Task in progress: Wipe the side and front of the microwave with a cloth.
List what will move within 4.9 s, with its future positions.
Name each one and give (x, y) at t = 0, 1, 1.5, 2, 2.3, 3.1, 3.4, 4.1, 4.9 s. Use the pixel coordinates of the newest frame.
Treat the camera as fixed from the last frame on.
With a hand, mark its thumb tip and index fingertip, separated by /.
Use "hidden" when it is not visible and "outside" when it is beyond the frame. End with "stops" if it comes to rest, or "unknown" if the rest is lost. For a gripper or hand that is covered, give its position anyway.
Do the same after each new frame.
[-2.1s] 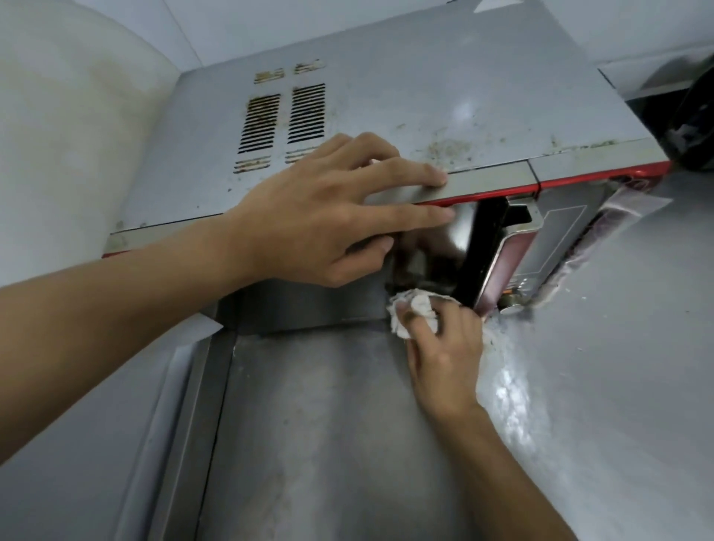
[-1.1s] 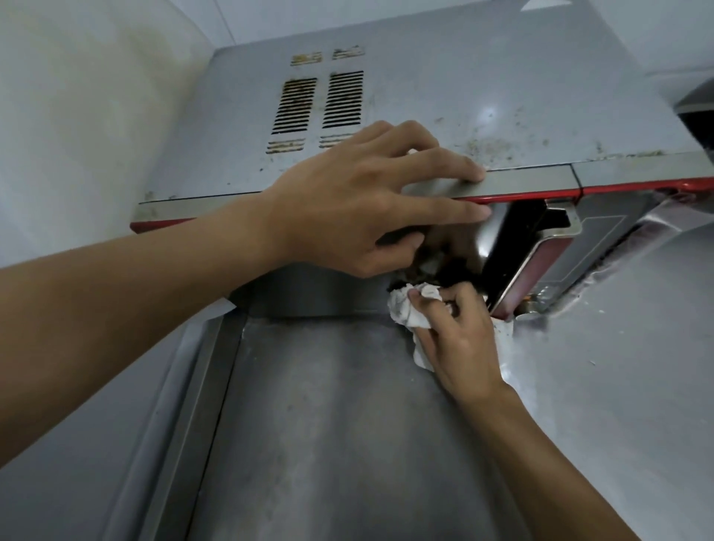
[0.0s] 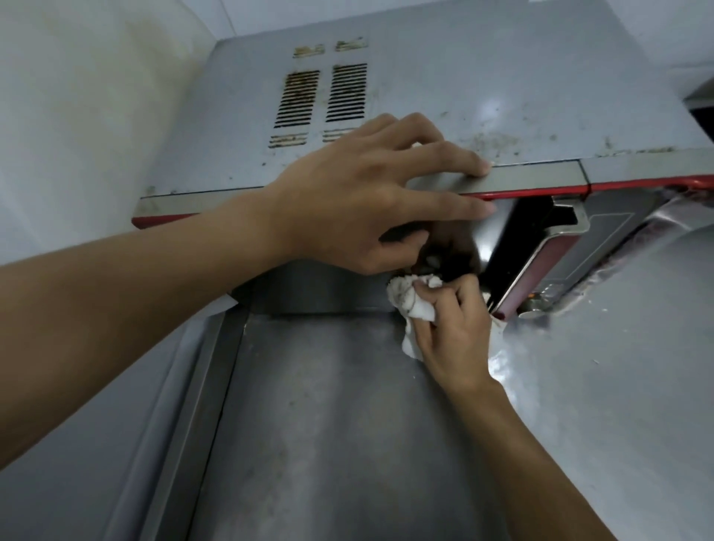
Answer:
white cleaning cloth: (414, 306) (410, 307) (413, 296) (425, 288) (418, 309) (431, 287) (416, 296) (408, 300) (385, 329)
left hand: (430, 219)/(484, 190) (428, 212)/(481, 191) (434, 201)/(485, 191) (428, 204)/(489, 191) (431, 202)/(484, 192) (435, 201)/(490, 192) (435, 203)/(491, 192) (424, 202)/(488, 194) (373, 210)/(415, 190)
right hand: (416, 296)/(423, 280) (416, 297)/(417, 279) (426, 279)/(429, 265) (447, 273)/(449, 254) (431, 307)/(431, 283) (449, 279)/(454, 264) (428, 298)/(430, 271) (418, 288)/(422, 283) (399, 287)/(407, 278)

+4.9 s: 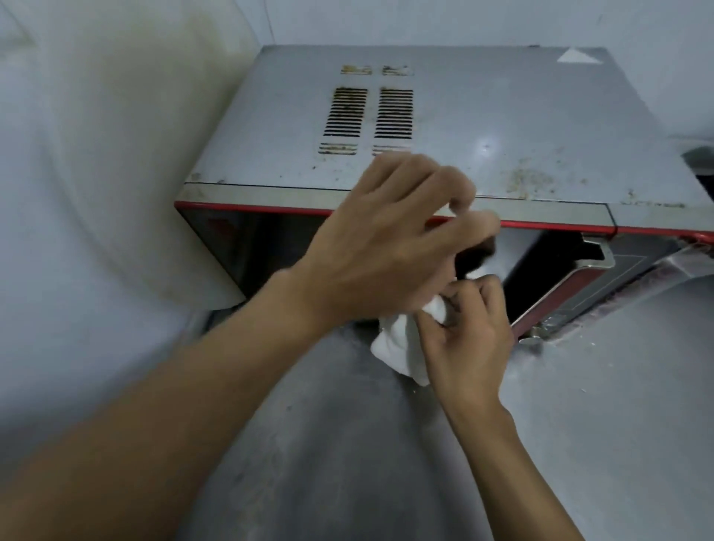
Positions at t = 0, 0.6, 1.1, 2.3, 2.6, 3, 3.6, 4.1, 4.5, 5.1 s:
white cleaning cloth: (406, 339) (399, 284) (399, 279) (391, 302) (398, 301) (399, 295) (385, 284) (385, 293) (384, 282) (383, 303)
left hand: (426, 225)/(466, 212) (384, 317)/(396, 274) (389, 305)/(405, 272) (373, 306)/(400, 283) (388, 294)/(399, 282) (391, 285)/(395, 276) (386, 274)/(387, 265) (380, 285)/(379, 280) (391, 270)/(365, 271) (375, 293)/(376, 287)
right hand: (424, 300)/(432, 293) (429, 193)/(418, 177) (408, 211)/(389, 182) (404, 209)/(392, 182) stops

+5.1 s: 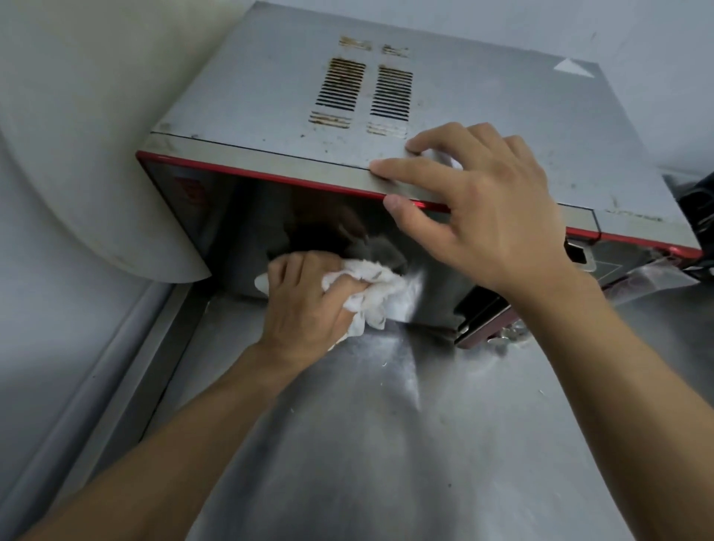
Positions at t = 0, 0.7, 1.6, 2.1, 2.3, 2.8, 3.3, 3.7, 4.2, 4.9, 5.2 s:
white cleaning cloth: (359, 290) (357, 286) (289, 284) (281, 281) (294, 260) (360, 256) (385, 273) (390, 279) (406, 336) (713, 405) outside
left hand: (352, 279)/(354, 273) (348, 288)/(349, 281) (282, 271)/(266, 273) (277, 272)/(263, 258) (291, 251)/(278, 242) (368, 243)/(370, 237) (384, 263)/(380, 250) (388, 273)/(390, 257) (396, 285)/(392, 268) (665, 472)/(682, 347) outside
right hand: (396, 186)/(387, 158) (395, 186)/(387, 155) (397, 184)/(386, 153) (395, 185)/(387, 153) (394, 185)/(386, 152) (393, 186)/(385, 155) (396, 184)/(385, 154) (394, 185)/(383, 155) (402, 361)/(439, 288) outside outside

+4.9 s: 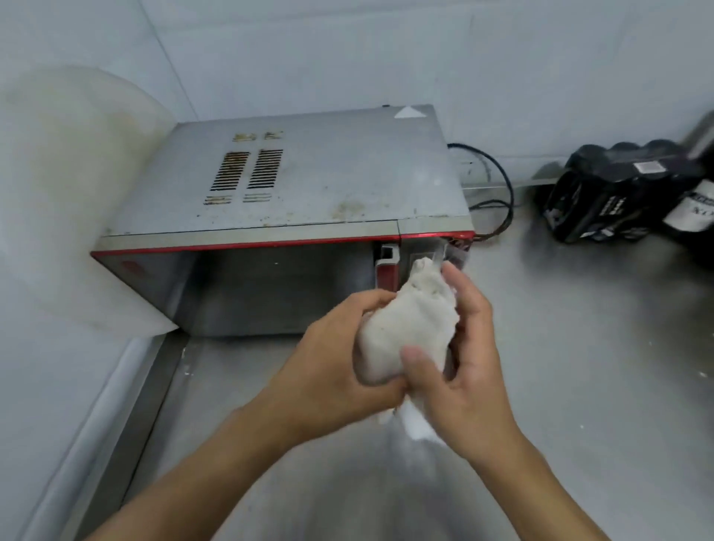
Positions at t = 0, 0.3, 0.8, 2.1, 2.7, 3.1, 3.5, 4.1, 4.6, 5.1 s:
white cleaning cloth: (408, 329) (525, 335) (543, 277) (482, 259) (476, 271) (474, 271) (469, 277) (474, 267) (470, 277) (475, 272)
left hand: (420, 382)/(402, 299) (517, 367)/(521, 294) (474, 263)/(488, 240) (464, 241)/(469, 239) (462, 242)/(470, 239) (460, 246)/(470, 241) (459, 248)/(468, 243) (453, 247)/(448, 249) (456, 247)/(459, 245) (456, 248)/(464, 241)
right hand: (400, 349)/(444, 261) (497, 413)/(535, 291) (523, 303)/(568, 253) (480, 274)/(468, 258) (474, 290)/(464, 273) (479, 287)/(467, 280) (468, 294)/(471, 291) (475, 279)/(467, 273) (467, 292)/(466, 283) (472, 285)/(470, 275)

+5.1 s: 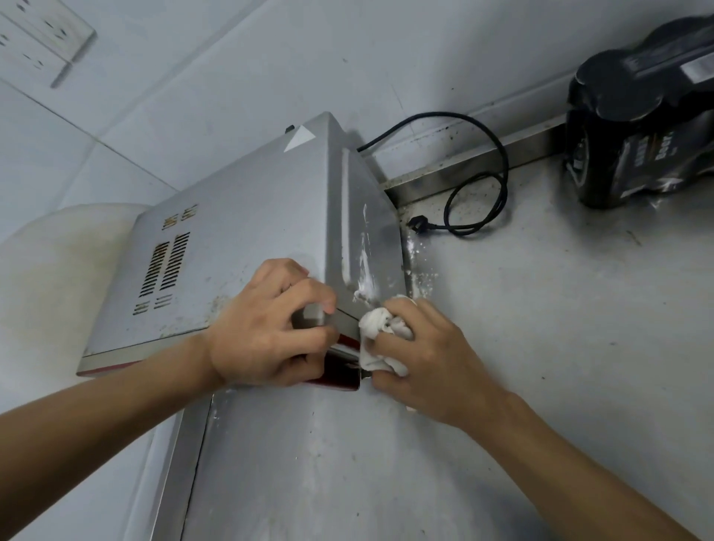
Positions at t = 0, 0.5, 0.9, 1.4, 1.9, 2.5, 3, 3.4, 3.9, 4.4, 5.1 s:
white cleaning cloth: (384, 337) (399, 351) (407, 347) (408, 345) (430, 334) (421, 348) (422, 333) (425, 340) (416, 276) (440, 299) (425, 256)
right hand: (378, 357)/(375, 344) (391, 372)/(391, 359) (399, 370)/(397, 356) (402, 367)/(396, 344) (438, 364)/(430, 340) (424, 357)/(412, 330) (427, 347)/(422, 318) (426, 365)/(419, 333) (417, 295)/(416, 267) (442, 263)/(467, 252) (436, 282)/(414, 253)

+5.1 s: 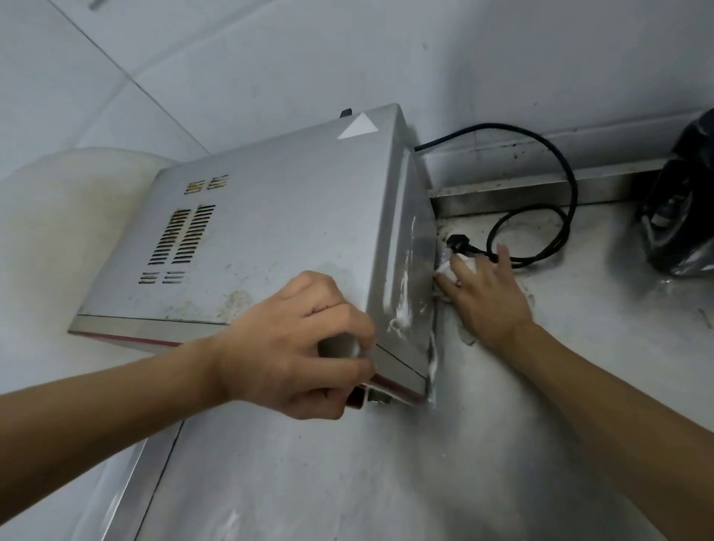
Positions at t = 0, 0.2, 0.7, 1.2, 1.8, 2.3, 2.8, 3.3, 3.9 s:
white cleaning cloth: (460, 281) (460, 277) (457, 255) (454, 265) (454, 387) (453, 413) (456, 407) (471, 414) (414, 388)
right hand: (466, 311)/(449, 275) (466, 308)/(446, 279) (440, 272)/(449, 258) (455, 279)/(446, 263) (472, 414)/(452, 405) (436, 397)/(438, 379) (448, 411)/(446, 400) (461, 413)/(461, 393) (399, 375)/(400, 356)

